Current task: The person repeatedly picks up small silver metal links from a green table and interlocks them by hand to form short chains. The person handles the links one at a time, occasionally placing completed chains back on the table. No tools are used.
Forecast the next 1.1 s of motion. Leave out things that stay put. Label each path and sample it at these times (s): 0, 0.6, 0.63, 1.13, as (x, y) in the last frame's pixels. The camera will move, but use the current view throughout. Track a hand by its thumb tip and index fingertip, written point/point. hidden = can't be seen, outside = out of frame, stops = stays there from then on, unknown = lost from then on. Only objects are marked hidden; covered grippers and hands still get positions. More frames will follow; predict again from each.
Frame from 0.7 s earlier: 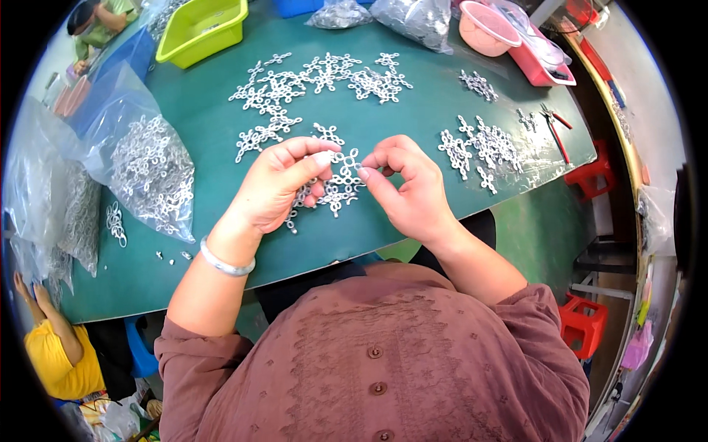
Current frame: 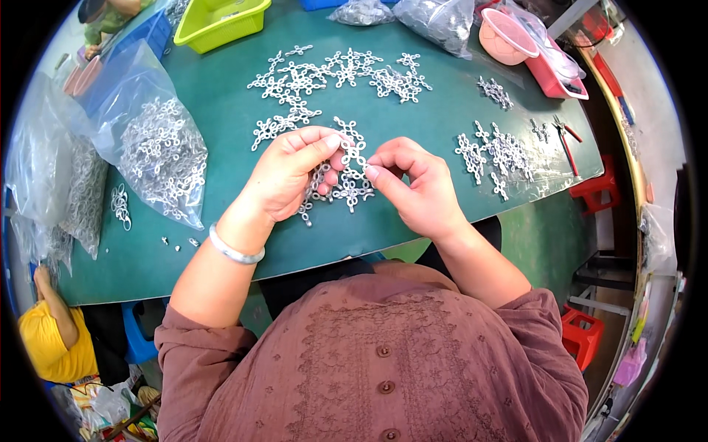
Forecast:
short chain of silver links: (350, 157) (323, 151) (313, 151) (305, 150)
left hand: (335, 137)/(344, 144) (317, 124)/(327, 132) (311, 122)/(321, 129) (308, 126)/(321, 111)
right hand: (371, 172)/(372, 169) (362, 162)/(365, 157) (363, 156)/(367, 151) (369, 131)/(369, 131)

